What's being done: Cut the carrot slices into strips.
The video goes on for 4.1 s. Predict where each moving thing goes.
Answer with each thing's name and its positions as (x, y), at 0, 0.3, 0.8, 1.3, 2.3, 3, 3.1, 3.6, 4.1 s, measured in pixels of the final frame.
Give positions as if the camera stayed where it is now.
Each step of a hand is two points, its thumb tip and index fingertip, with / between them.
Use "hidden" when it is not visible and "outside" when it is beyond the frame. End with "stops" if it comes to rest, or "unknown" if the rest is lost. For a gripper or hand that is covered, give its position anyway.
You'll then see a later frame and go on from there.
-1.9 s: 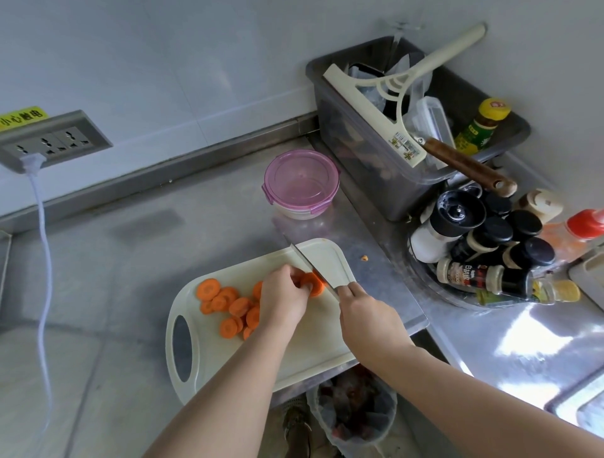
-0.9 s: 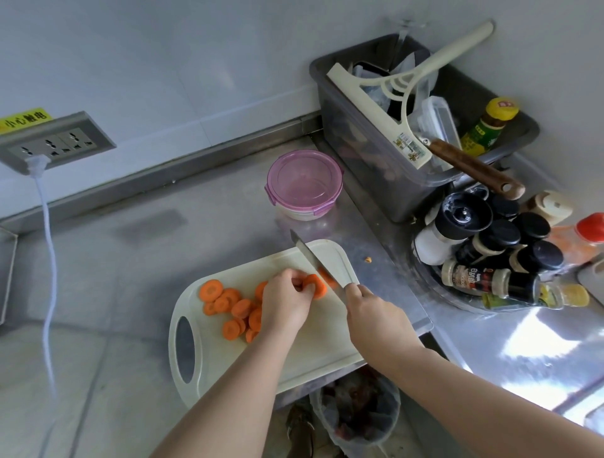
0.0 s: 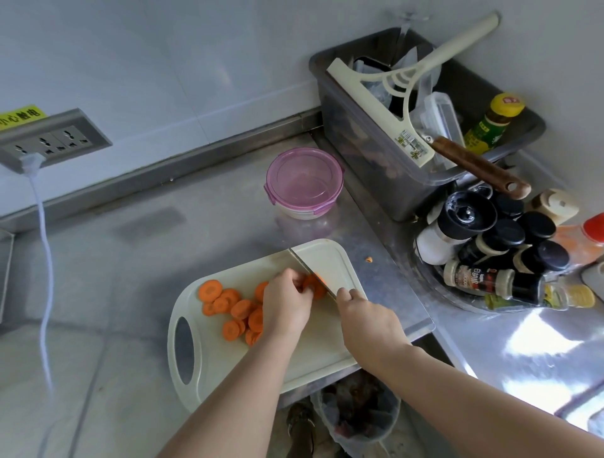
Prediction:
right hand: (362, 316)/(345, 289) (361, 306)/(346, 292) (361, 316)/(345, 300) (359, 317)/(341, 293) (356, 317)/(341, 299) (348, 301)/(335, 291) (346, 299)/(335, 292) (351, 313)/(336, 297) (352, 317)/(337, 296)

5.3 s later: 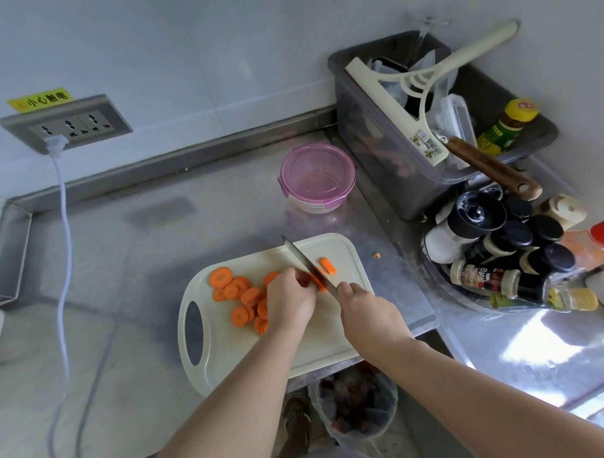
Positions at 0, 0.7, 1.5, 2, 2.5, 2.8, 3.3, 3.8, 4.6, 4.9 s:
kitchen knife with black handle: (321, 276) (321, 268) (318, 278) (317, 278) (322, 269) (339, 284) (366, 308) (367, 307) (365, 324) (371, 330)
bunch of carrot slices and strips: (319, 281) (322, 266) (319, 273) (317, 274) (316, 276) (328, 275) (351, 308) (353, 307) (355, 296) (352, 296)
left hand: (312, 278)/(310, 278) (311, 278)/(311, 278) (312, 281)/(315, 286) (312, 281)/(313, 284) (310, 282)/(313, 284) (264, 254)/(271, 253) (355, 314)/(353, 304) (354, 319)/(352, 310) (350, 293)/(347, 288) (341, 291)/(341, 285)
right hand: (356, 306)/(343, 290) (347, 289)/(339, 283) (349, 306)/(338, 292) (348, 306)/(336, 291) (351, 291)/(341, 286) (390, 325)/(374, 305) (407, 323)/(387, 306) (405, 313)/(388, 303) (416, 327)/(401, 322) (425, 342)/(413, 334)

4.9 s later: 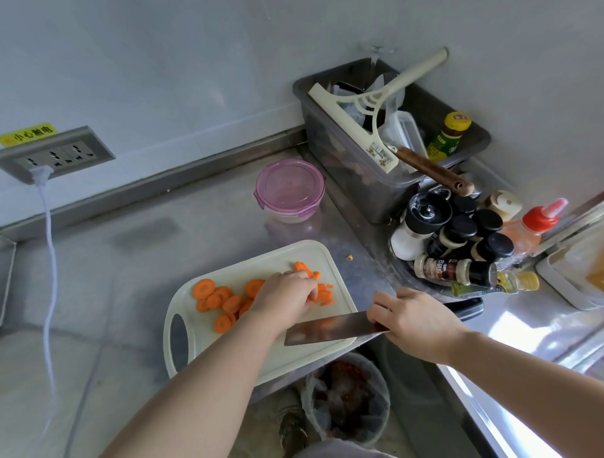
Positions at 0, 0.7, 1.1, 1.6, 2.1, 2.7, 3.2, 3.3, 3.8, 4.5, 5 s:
kitchen knife with black handle: (346, 326) (358, 286) (363, 284) (361, 283) (362, 282) (341, 280) (338, 288) (336, 293) (330, 302) (334, 265) (332, 283)
bunch of carrot slices and strips: (322, 293) (318, 291) (319, 290) (321, 288) (313, 285) (313, 285) (313, 285) (313, 285) (313, 285) (313, 285) (305, 285)
small bunch of carrot pieces: hidden hidden hidden hidden (314, 310) (304, 314) (290, 293) (291, 294) (303, 310) (292, 297) (268, 268)
left hand: (316, 292)/(317, 287) (311, 301)/(317, 291) (313, 299)/(313, 289) (327, 306)/(322, 296) (321, 304)/(319, 299) (310, 309)/(305, 304) (284, 291)/(291, 280) (288, 290)/(292, 281) (311, 313)/(301, 302) (295, 295)/(285, 289) (272, 268)/(267, 258)
right hand: (395, 332)/(383, 325) (387, 312)/(379, 306) (389, 309)/(383, 302) (386, 308)/(380, 301) (388, 308)/(381, 302) (371, 308)/(363, 300) (366, 311)/(358, 306) (365, 315)/(357, 309) (361, 322)/(349, 315) (360, 278)/(351, 267) (367, 287)/(352, 281)

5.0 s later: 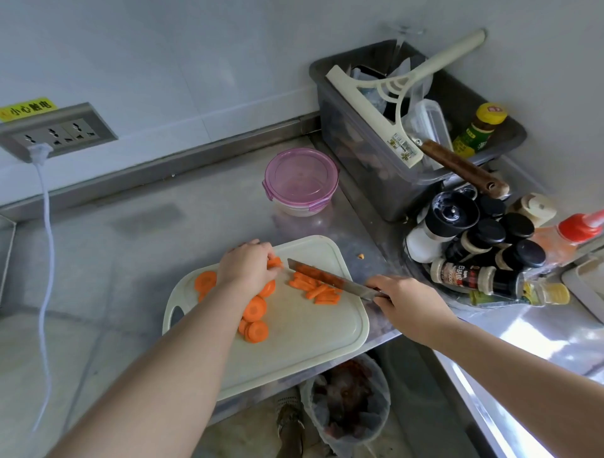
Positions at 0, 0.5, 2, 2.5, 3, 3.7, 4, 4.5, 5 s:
kitchen knife with black handle: (342, 283) (341, 282) (327, 270) (326, 271) (323, 276) (331, 271) (327, 275) (330, 274) (327, 280)
bunch of carrot slices and strips: (316, 290) (316, 310) stops
small bunch of carrot pieces: (274, 263) (273, 261) (310, 272) stops
left hand: (278, 263)/(273, 252) (281, 265)/(274, 254) (312, 271)/(307, 263) (311, 278)/(302, 270) (307, 274)/(301, 271) (308, 264)/(303, 265) (313, 278)/(301, 265) (311, 273)/(308, 271) (312, 275)/(301, 270)
right hand: (379, 290)/(363, 283) (379, 287)/(365, 282) (348, 284)/(339, 275) (357, 295)/(341, 277) (357, 308)/(340, 290) (362, 294)/(345, 276) (361, 298)/(343, 280) (364, 300)/(347, 284) (358, 305)/(342, 288)

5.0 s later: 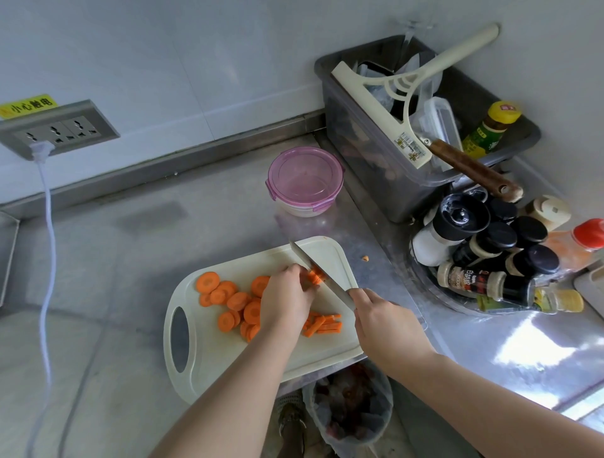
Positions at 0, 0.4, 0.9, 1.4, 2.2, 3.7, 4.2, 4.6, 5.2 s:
kitchen knife with black handle: (330, 282) (329, 281) (325, 280) (338, 260) (333, 279) (357, 268) (357, 277) (363, 278) (364, 281)
bunch of carrot slices and strips: (322, 324) (322, 324) (322, 324) (322, 324) (322, 324) (322, 324) (325, 331) (335, 329) (335, 319)
small bunch of carrot pieces: (314, 277) (313, 276) (309, 276) (315, 264) (314, 263) (320, 265) stops
left hand: (315, 277)/(305, 272) (313, 274)/(304, 272) (308, 276)/(304, 273) (294, 257)/(293, 249) (295, 248)/(319, 255) (301, 279)/(306, 266) (327, 321)/(320, 310) (337, 320)/(330, 311) (341, 311)/(333, 295)
right hand: (362, 309)/(346, 291) (378, 342)/(358, 311) (370, 318)/(348, 294) (372, 287)/(359, 268) (393, 311)/(363, 291) (386, 287)/(372, 273) (388, 297)/(373, 283) (393, 297)/(379, 284) (393, 301)/(379, 289)

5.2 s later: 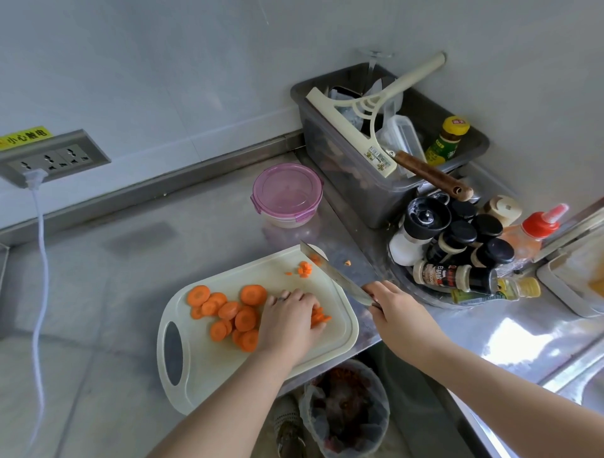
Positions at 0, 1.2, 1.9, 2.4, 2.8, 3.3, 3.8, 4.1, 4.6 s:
kitchen knife with black handle: (346, 282) (338, 294) (346, 299) (341, 309) (338, 304) (335, 290) (317, 294) stops
bunch of carrot slices and strips: (318, 315) (302, 307) (317, 308) (314, 312) (314, 313) (313, 314) (294, 297) (294, 296) (290, 289)
left hand: (327, 312)/(319, 299) (291, 304)/(290, 289) (326, 324)/(312, 289) (321, 322)/(303, 296) (323, 321)/(304, 298) (322, 323)/(306, 295) (302, 304)/(284, 278) (284, 297)/(269, 274) (286, 296)/(266, 276)
right hand: (373, 298)/(360, 288) (365, 308)/(351, 300) (377, 316)/(362, 306) (371, 327)/(356, 311) (374, 322)/(358, 310) (370, 306)/(354, 293) (339, 306)/(327, 292) (340, 311)/(326, 292) (334, 313)/(322, 298)

